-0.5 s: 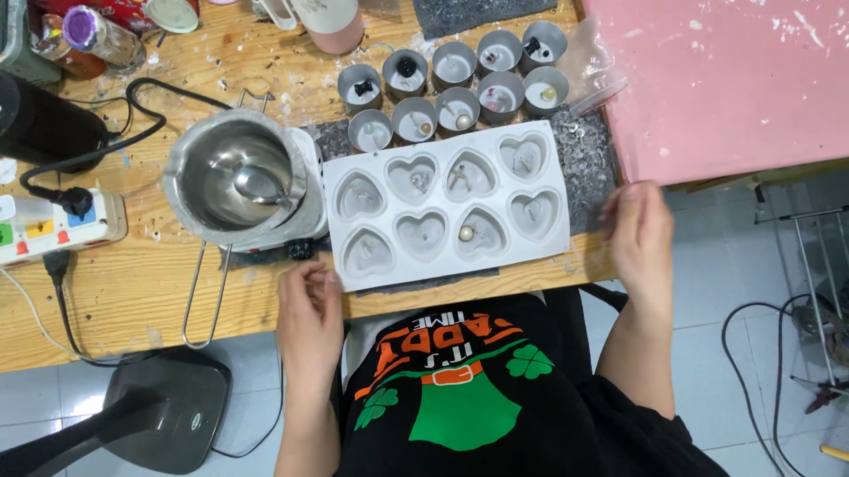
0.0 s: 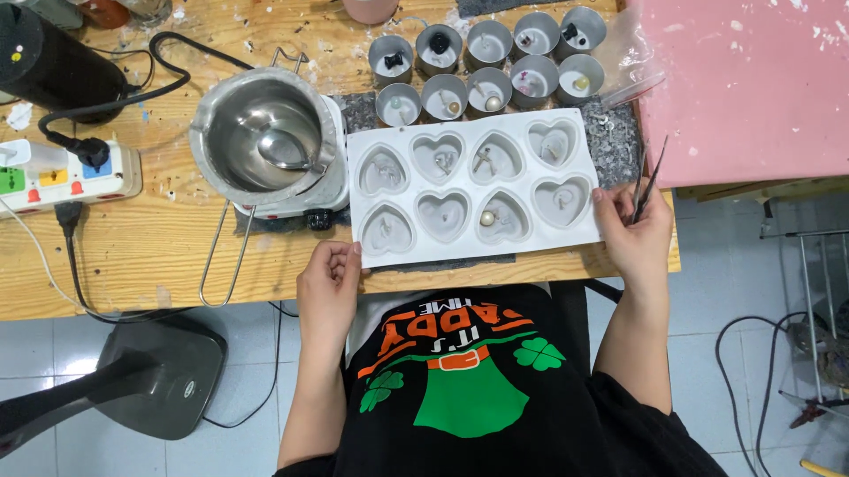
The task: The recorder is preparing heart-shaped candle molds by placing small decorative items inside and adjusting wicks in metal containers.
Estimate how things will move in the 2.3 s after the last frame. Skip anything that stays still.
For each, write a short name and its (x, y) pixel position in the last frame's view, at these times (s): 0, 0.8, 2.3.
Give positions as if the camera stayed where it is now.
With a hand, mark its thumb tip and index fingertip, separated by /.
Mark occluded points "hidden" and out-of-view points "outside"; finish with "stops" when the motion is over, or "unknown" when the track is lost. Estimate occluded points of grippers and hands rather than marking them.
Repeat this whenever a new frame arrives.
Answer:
metal tweezers: (650, 182) (664, 179) (616, 189)
left hand: (358, 247)/(356, 254) (347, 253)/(321, 243) (360, 251)/(341, 241)
right hand: (598, 194)/(625, 213) (652, 194)/(636, 202) (594, 182)/(603, 177)

